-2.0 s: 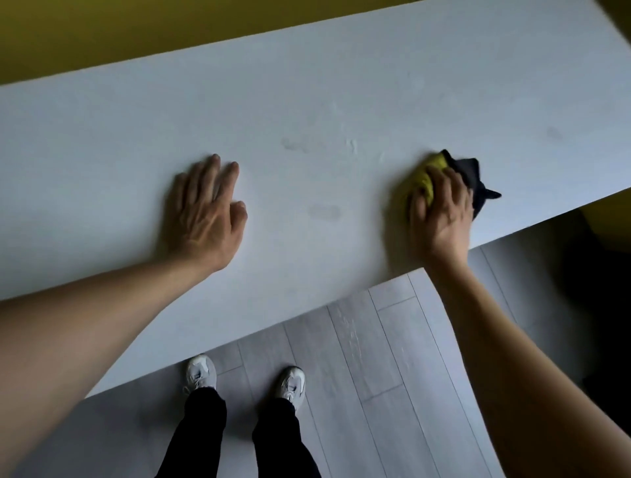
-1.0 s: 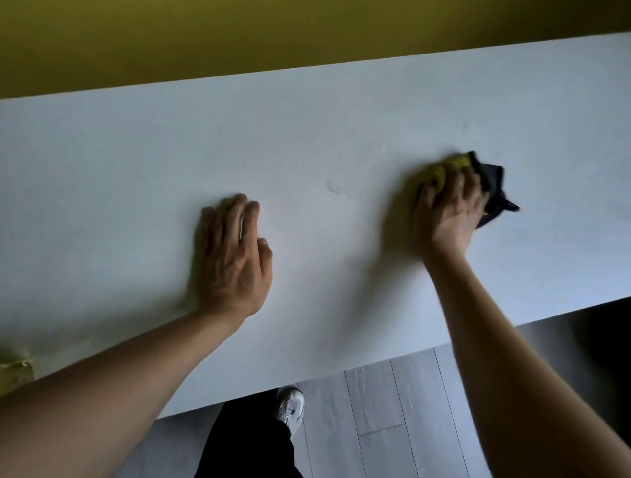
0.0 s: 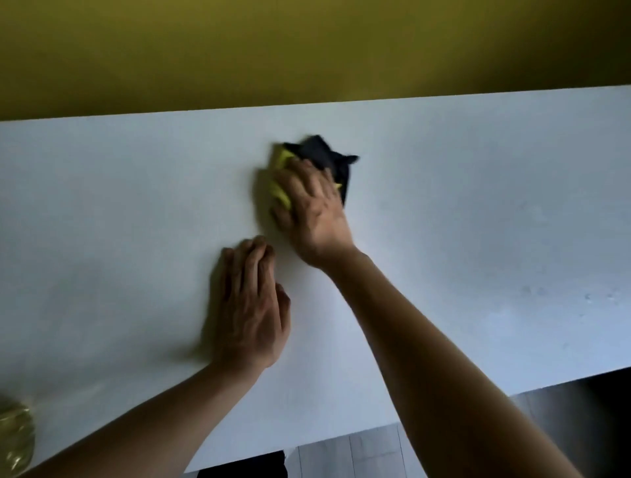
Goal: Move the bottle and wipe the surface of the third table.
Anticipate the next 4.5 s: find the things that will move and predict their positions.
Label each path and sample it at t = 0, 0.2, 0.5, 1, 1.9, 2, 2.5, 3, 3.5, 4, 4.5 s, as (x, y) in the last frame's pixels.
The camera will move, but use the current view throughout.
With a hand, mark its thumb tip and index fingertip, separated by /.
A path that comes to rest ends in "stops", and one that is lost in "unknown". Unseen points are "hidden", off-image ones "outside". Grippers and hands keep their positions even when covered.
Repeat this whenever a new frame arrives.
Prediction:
yellow and dark gray cleaning cloth: (312, 172) (324, 161) (464, 143) (279, 118) (307, 124) (352, 127) (366, 220) (436, 320) outside (521, 321) outside
left hand: (271, 284)/(261, 248) (273, 283)/(264, 249) (269, 242)/(266, 208) (265, 219)/(258, 187) (266, 219)/(259, 186) (267, 218)/(261, 185) (268, 219)/(264, 190) (307, 251)/(303, 215) (478, 287)/(471, 251) (474, 266)/(474, 230) (471, 265)/(470, 229)
right hand: (277, 202)/(282, 175) (298, 191)/(299, 167) (431, 148)/(441, 131) (249, 148)/(251, 129) (276, 155)/(278, 134) (322, 152)/(326, 134) (319, 244)/(336, 218) (405, 362)/(407, 323) outside (489, 359)/(491, 323) (616, 263)/(618, 245)

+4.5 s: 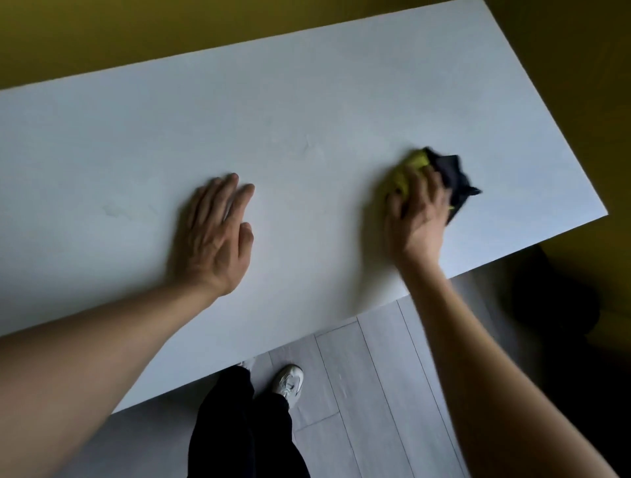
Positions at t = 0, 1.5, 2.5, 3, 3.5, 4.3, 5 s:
yellow and dark gray cleaning cloth: (434, 180) (414, 91) (393, 40) (206, 52) (359, 20) (401, 4) outside
left hand: (241, 221)/(241, 184) (226, 217)/(218, 184) (239, 145)/(234, 117) (237, 143)/(232, 115) (239, 143)/(235, 114) (296, 120)/(289, 98) (359, 124)/(352, 100)
right hand: (394, 193)/(405, 173) (390, 96)/(392, 92) (366, 50)/(372, 43) (194, 78)/(187, 60) (329, 10)/(338, 21) (383, 10)/(380, 10) (462, 7)/(458, 1)

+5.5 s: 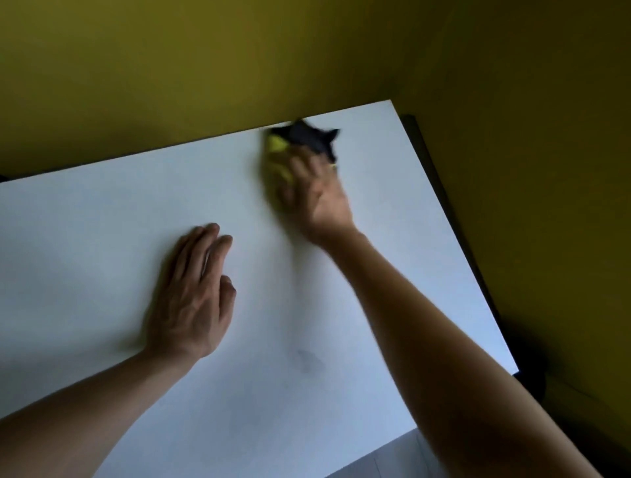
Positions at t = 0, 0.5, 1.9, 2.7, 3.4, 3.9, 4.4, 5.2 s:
yellow and dark gray cleaning cloth: (302, 153) (287, 211) (350, 276) (377, 334) (486, 337) (346, 405) (464, 317) (397, 114)
left hand: (221, 275)/(222, 238) (215, 273)/(220, 239) (215, 273)/(221, 239) (229, 362)/(241, 320) (230, 361)/(243, 318) (292, 371)/(286, 327) (296, 369)/(293, 323) (363, 234)/(356, 194)
right hand: (282, 180)/(282, 159) (260, 248)/(262, 217) (307, 307)/(321, 270) (336, 353)/(350, 320) (468, 349)/(473, 324) (305, 455)/(314, 408) (432, 338)/(443, 306) (383, 125)/(398, 112)

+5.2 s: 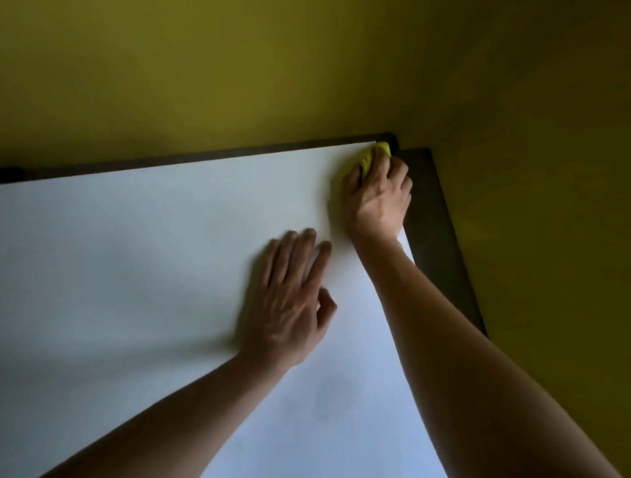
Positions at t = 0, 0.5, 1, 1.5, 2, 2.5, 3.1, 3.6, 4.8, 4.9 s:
yellow and dark gray cleaning cloth: (378, 160) (386, 171) (400, 231) (391, 187) (396, 203) (422, 298) (405, 242) (470, 459) (493, 454) (484, 474)
left hand: (318, 290)/(319, 244) (317, 290)/(319, 245) (316, 286)/(319, 242) (316, 288)/(319, 243) (316, 288)/(319, 242) (319, 292)/(319, 246) (313, 416)/(323, 361) (302, 434)/(317, 378) (205, 477)/(250, 423) (208, 477)/(252, 423)
right hand: (359, 171)/(381, 157) (377, 172)/(392, 176) (383, 239)/(407, 220) (377, 193)/(394, 189) (383, 209)/(402, 205) (412, 310)/(429, 298) (395, 249)/(414, 236) (461, 477)/(476, 451) (483, 450)/(516, 465) (475, 467)/outside

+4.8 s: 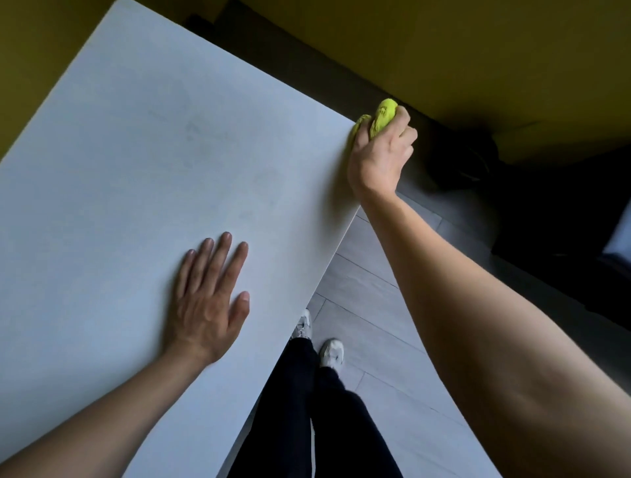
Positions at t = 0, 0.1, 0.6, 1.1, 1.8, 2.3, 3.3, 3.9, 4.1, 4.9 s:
yellow and dark gray cleaning cloth: (381, 118) (385, 134) (324, 257) (366, 180) (342, 221) (281, 337) (238, 419) (249, 398) (204, 477) (284, 320)
left hand: (240, 289)/(235, 244) (241, 288)/(236, 242) (244, 289)/(239, 243) (242, 293)/(238, 245) (173, 319)/(165, 273) (173, 318)/(165, 272) (173, 321)/(164, 273) (175, 318)/(165, 273) (175, 319)/(164, 273) (127, 464)/(136, 409)
right hand: (371, 120)/(399, 111) (374, 134)/(402, 130) (308, 256)/(342, 248) (354, 182)/(378, 184) (329, 223)/(357, 221) (259, 337)/(298, 322) (216, 418)/(254, 404) (229, 401)/(266, 391) outside/(224, 457) (267, 326)/(304, 314)

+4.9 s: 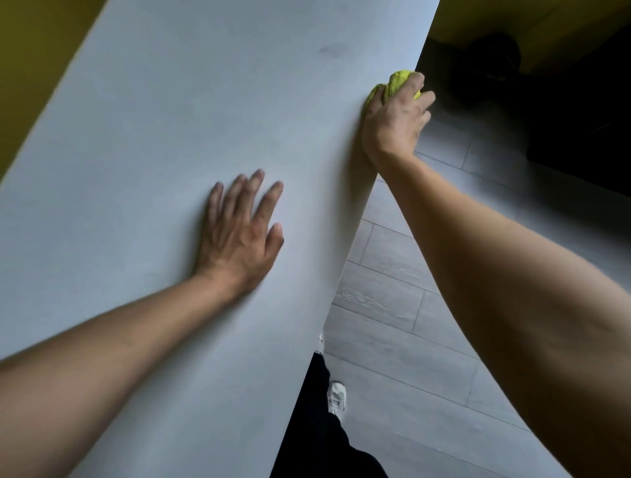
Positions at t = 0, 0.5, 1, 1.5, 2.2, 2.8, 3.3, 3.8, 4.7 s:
yellow and dark gray cleaning cloth: (397, 87) (327, 292) (350, 217) (304, 353) (322, 301) outside (261, 458) outside outside
left hand: (276, 225)/(272, 186) (266, 293)/(265, 246) (266, 292)/(265, 244) (264, 291)/(266, 245) (209, 405)/(221, 350) (196, 432)/(207, 376) outside outside outside
right hand: (384, 89)/(414, 80) (298, 309)/(335, 280) (324, 232)/(362, 208) (277, 375)/(313, 337) (298, 314)/(335, 288) outside (234, 477)/(277, 441) outside outside

